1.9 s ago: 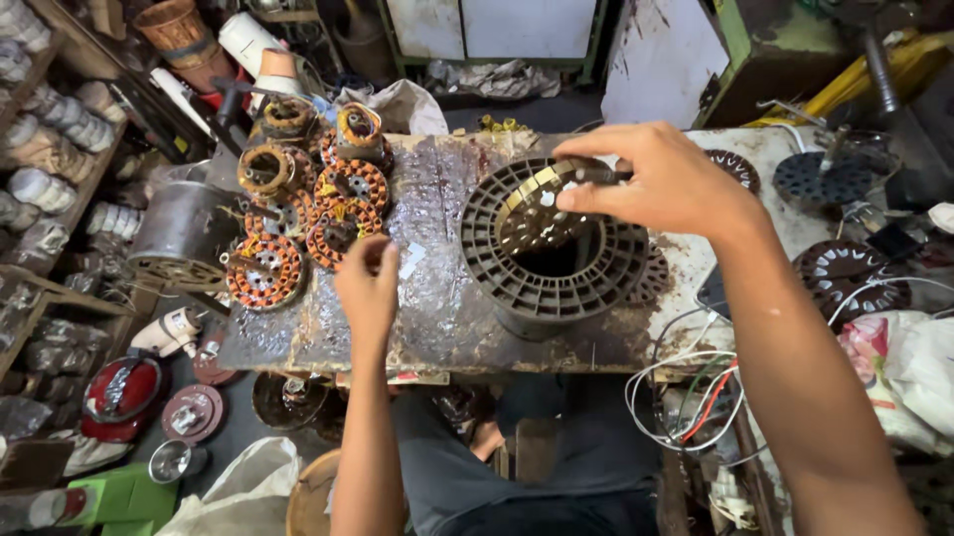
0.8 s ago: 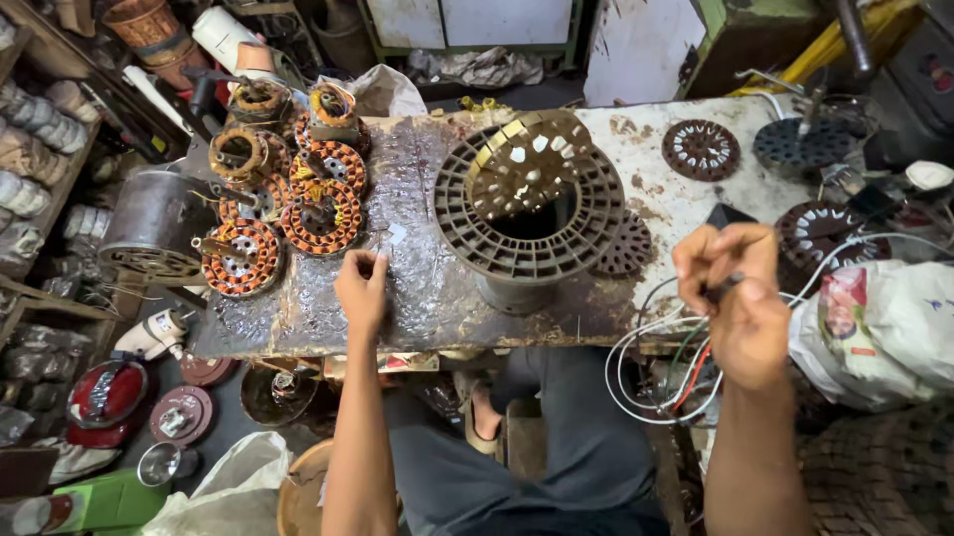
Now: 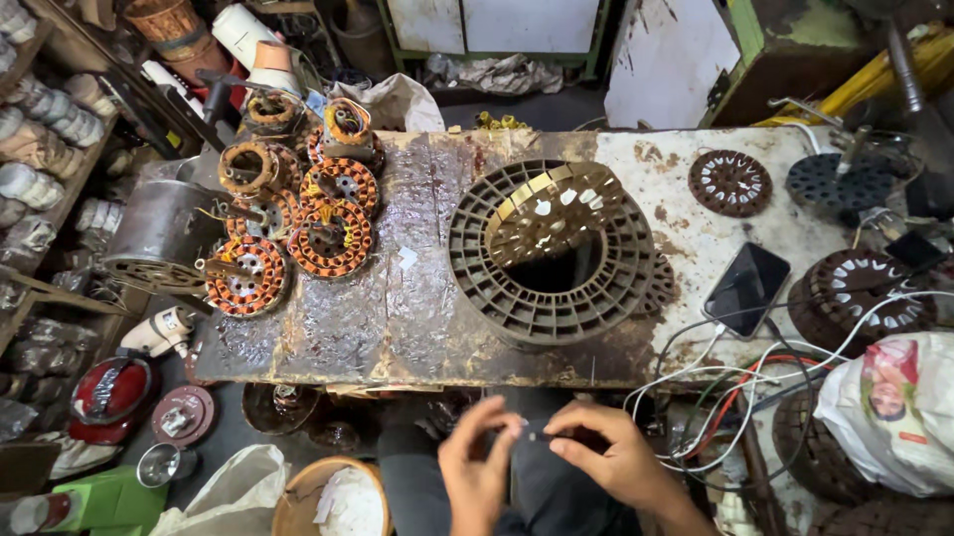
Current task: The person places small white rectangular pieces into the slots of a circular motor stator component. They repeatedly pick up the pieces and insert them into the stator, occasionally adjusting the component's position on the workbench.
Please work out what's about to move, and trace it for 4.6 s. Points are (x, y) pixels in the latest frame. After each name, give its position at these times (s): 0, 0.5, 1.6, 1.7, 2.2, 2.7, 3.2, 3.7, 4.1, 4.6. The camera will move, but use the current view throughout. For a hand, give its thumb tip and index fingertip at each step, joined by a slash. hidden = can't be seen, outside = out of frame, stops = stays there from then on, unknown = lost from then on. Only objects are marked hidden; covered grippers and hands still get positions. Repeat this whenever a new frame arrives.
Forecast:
slotted metal stator core disc: (553, 213) (553, 213) (553, 213) (553, 213) (553, 213) (553, 213) (561, 190) (557, 197) (553, 203) (549, 208)
short dark metal rod: (563, 435) (552, 442) (571, 457) (575, 462) (615, 494) (620, 456) (549, 248) (551, 223) (551, 222) (531, 189)
small white insulation piece: (517, 424) (530, 448) (543, 460) (543, 467) (565, 453) (569, 393) (520, 212) (522, 215) stops
left hand: (514, 429)/(499, 405) (520, 456)/(524, 443) (542, 469)/(535, 449) (543, 478)/(537, 451) (556, 448)/(552, 434) (559, 387)/(564, 368) (504, 235)/(494, 203) (505, 243)/(500, 211) (505, 244)/(502, 213) (521, 235)/(505, 210)
right hand: (554, 448)/(553, 433) (545, 460)/(543, 441) (559, 473)/(553, 447) (565, 483)/(558, 448) (572, 473)/(577, 439) (578, 402)/(585, 379) (532, 216)/(539, 200) (529, 222)/(553, 193) (529, 207)/(525, 163) (559, 218)/(536, 185)

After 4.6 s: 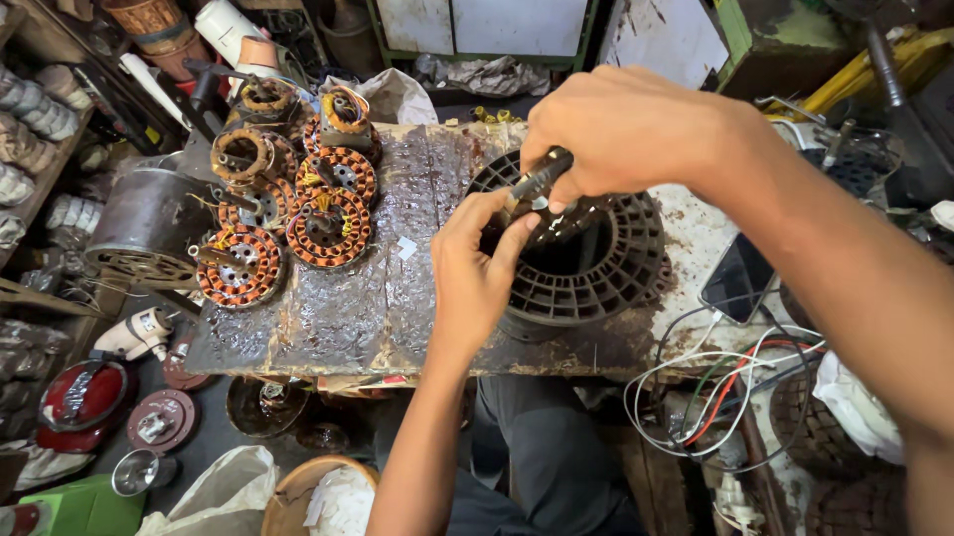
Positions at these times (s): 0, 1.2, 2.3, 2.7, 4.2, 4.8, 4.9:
short dark metal rod: (543, 176) (636, 148) (648, 154) (642, 170) (574, 429) (576, 454) (580, 451)
small white insulation piece: (540, 203) (589, 184) (605, 178) (606, 178) hidden hidden hidden
small white insulation piece: (405, 250) (405, 250) (405, 250) (405, 250) (551, 433) (552, 450) (553, 449)
left hand: (532, 221)/(517, 197) (558, 201)/(548, 180) (543, 212)/(532, 199) (547, 217)/(527, 188) (553, 440)/(555, 430) (548, 436)/(546, 440) (547, 436)/(548, 440)
right hand: (570, 205)/(547, 172) (609, 193)/(602, 159) (608, 195)/(601, 163) (605, 205)/(597, 168) (568, 443)/(563, 427) (566, 457)/(567, 439) (565, 453)/(567, 438)

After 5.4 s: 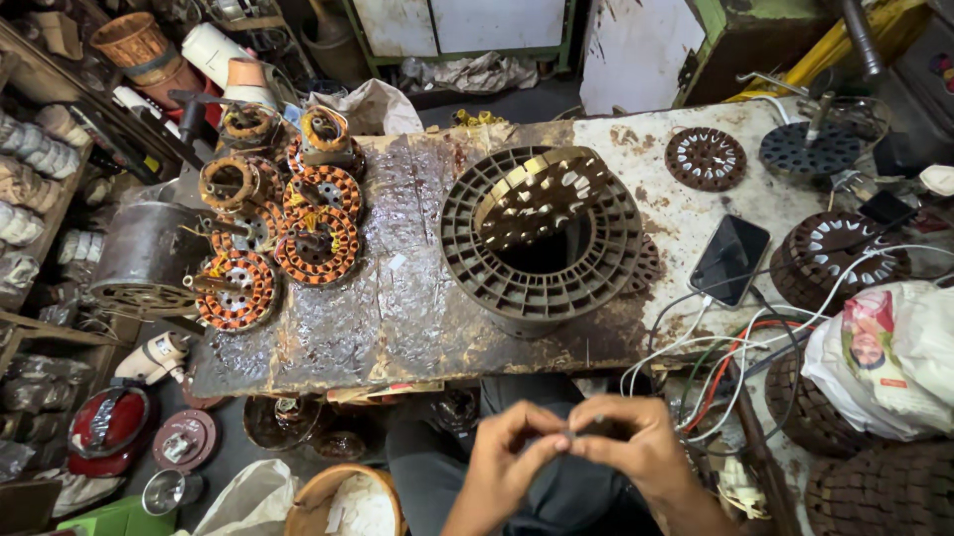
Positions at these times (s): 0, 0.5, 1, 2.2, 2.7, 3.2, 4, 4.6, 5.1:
short dark metal rod: (595, 430) (592, 196) (594, 194) (593, 223) (586, 214) (650, 231) (616, 440) (558, 429) (550, 437)
small white insulation piece: (569, 438) (548, 183) (549, 182) (552, 183) hidden hidden hidden hidden hidden
small white insulation piece: (396, 262) (396, 262) (396, 262) (396, 262) (396, 262) (396, 262) (375, 267) (533, 435) (540, 443)
left hand: (566, 441)/(561, 426) (506, 191)/(501, 161) (503, 195)/(502, 166) (503, 192)/(501, 166) (504, 188)/(502, 162) (462, 215)/(451, 187) (407, 279)/(398, 284) (528, 444)/(531, 430) (541, 448)/(536, 442)
right hand: (577, 448)/(575, 430) (553, 186)/(560, 169) (542, 187)/(564, 159) (551, 201)/(561, 187) (547, 197)/(556, 183) (602, 205)/(616, 189) (607, 454)/(602, 445) (547, 444)/(543, 431) (553, 447)/(547, 438)

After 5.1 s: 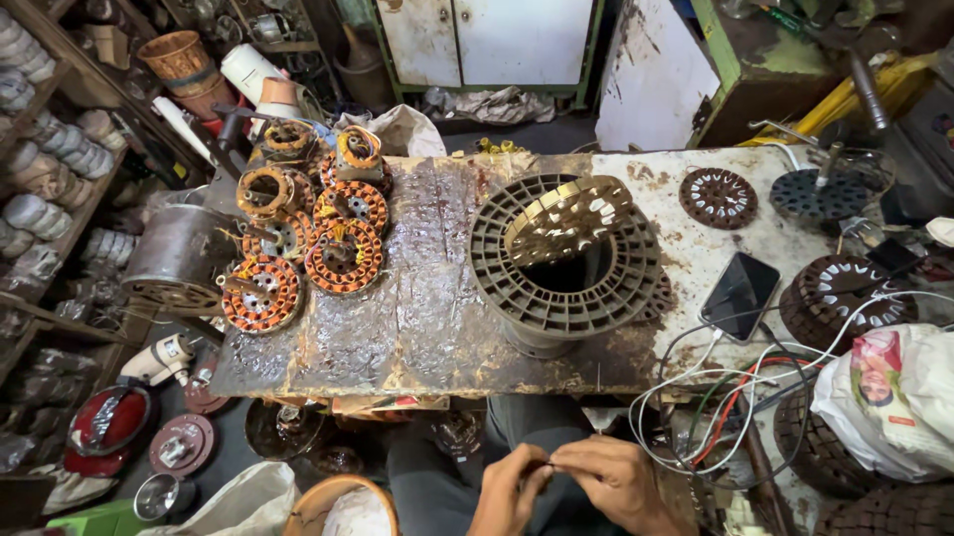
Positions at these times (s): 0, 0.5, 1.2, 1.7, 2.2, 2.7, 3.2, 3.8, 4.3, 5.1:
slotted metal stator core disc: (568, 220) (568, 220) (568, 220) (568, 220) (573, 211) (574, 210) (580, 206) (581, 208) (578, 205) (584, 231)
short dark metal rod: (560, 458) (551, 466) (578, 468) (648, 394) (629, 219) (612, 227) (640, 216) (630, 165) (605, 160) hidden
small white insulation piece: (549, 465) (534, 470) (547, 465) (592, 387) (584, 203) (569, 200) (575, 198) (587, 208) (580, 201) hidden
left hand: (550, 469)/(545, 462) (530, 472)/(524, 462) (535, 462)/(540, 456) (580, 398)/(584, 373) (546, 205)/(550, 183) (543, 204)/(548, 182) (543, 204)/(548, 182) (569, 218)/(559, 189) (570, 207)/(556, 183) (336, 464)/(335, 462)
right hand: (563, 467)/(558, 458) (540, 473)/(541, 462) (555, 478)/(555, 456) (600, 399)/(599, 376) (590, 207)/(601, 192) (578, 208)/(592, 197) (585, 213)/(613, 163) (595, 216)/(584, 182) (589, 210)/(583, 180) (587, 392)/(597, 377)

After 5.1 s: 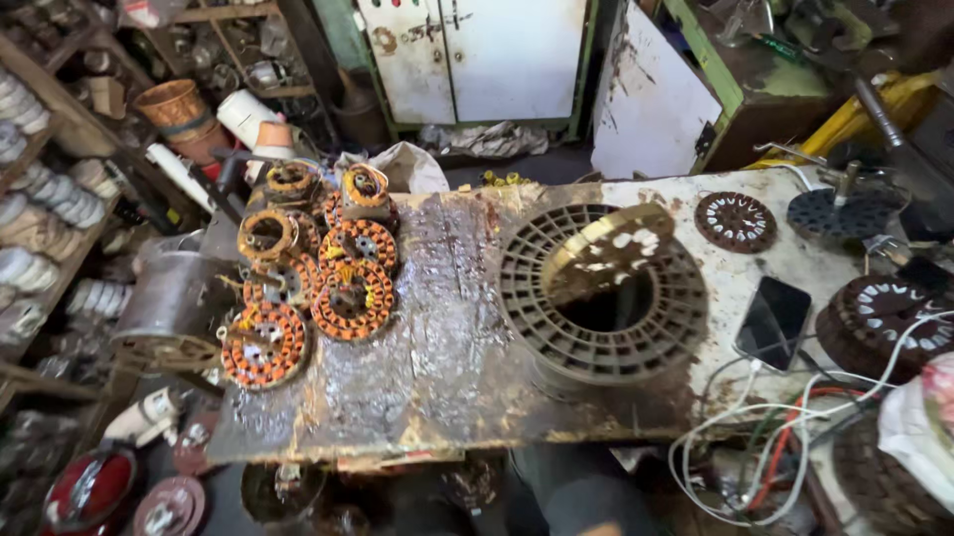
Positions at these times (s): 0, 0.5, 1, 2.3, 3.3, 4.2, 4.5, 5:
short dark metal rod: hidden hidden hidden (589, 507) (567, 482) (563, 508) (551, 509) (529, 512)
small white insulation piece: hidden hidden hidden hidden hidden (545, 511) (532, 516) (523, 515)
left hand: (348, 493)/(347, 490) (325, 532)/(323, 529) (322, 529)/(318, 528) (461, 335)/(462, 326) (474, 403)/(468, 396) (541, 516)/(543, 502) (526, 520)/(526, 515) (525, 528)/(517, 512)
right hand: (616, 431)/(628, 415) (598, 528)/(601, 515) outside/(596, 529) (567, 503)/(574, 498) (563, 492)/(563, 487) (557, 513)/(556, 500) (547, 520)/(539, 508) (543, 519)/(539, 506)

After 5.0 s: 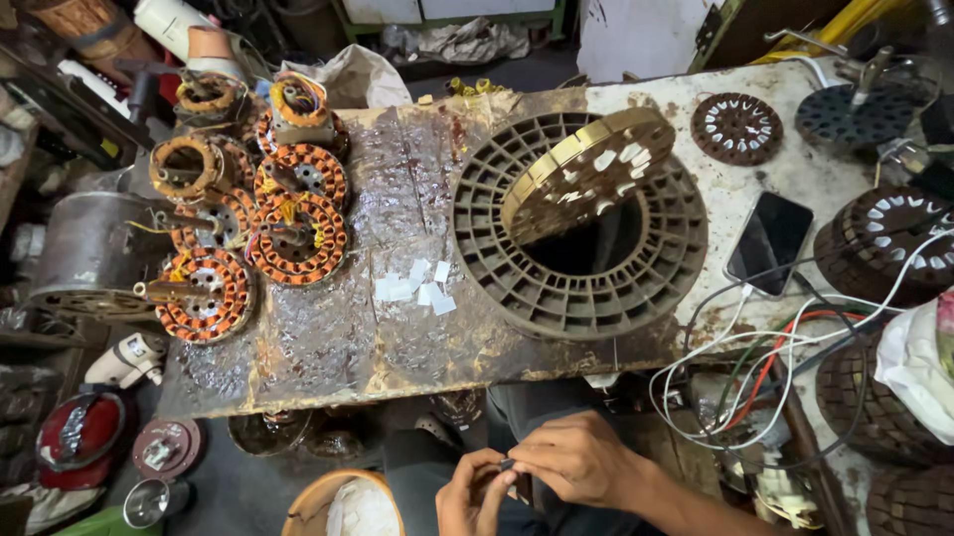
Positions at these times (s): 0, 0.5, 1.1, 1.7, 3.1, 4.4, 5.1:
slotted metal stator core disc: (587, 174) (587, 174) (597, 187) (611, 170) (609, 176) (624, 170) (615, 169)
short dark metal rod: (508, 465) (549, 469) (639, 219) (675, 205) (656, 124) (696, 135) (717, 104)
small white insulation piece: (505, 466) (521, 473) (570, 186) (598, 199) (594, 168) (628, 176) (625, 160)
left hand: (510, 476)/(501, 461) (516, 477)/(510, 465) (539, 203)/(526, 168) (569, 226)/(563, 181) (566, 204)/(549, 155) (583, 199)/(563, 179) (513, 186)/(498, 157)
right hand: (524, 470)/(519, 457) (527, 483)/(520, 460) (581, 200)/(592, 174) (598, 204)/(619, 185) (624, 176)/(630, 120) (653, 190)/(640, 142) (663, 188)/(646, 96)

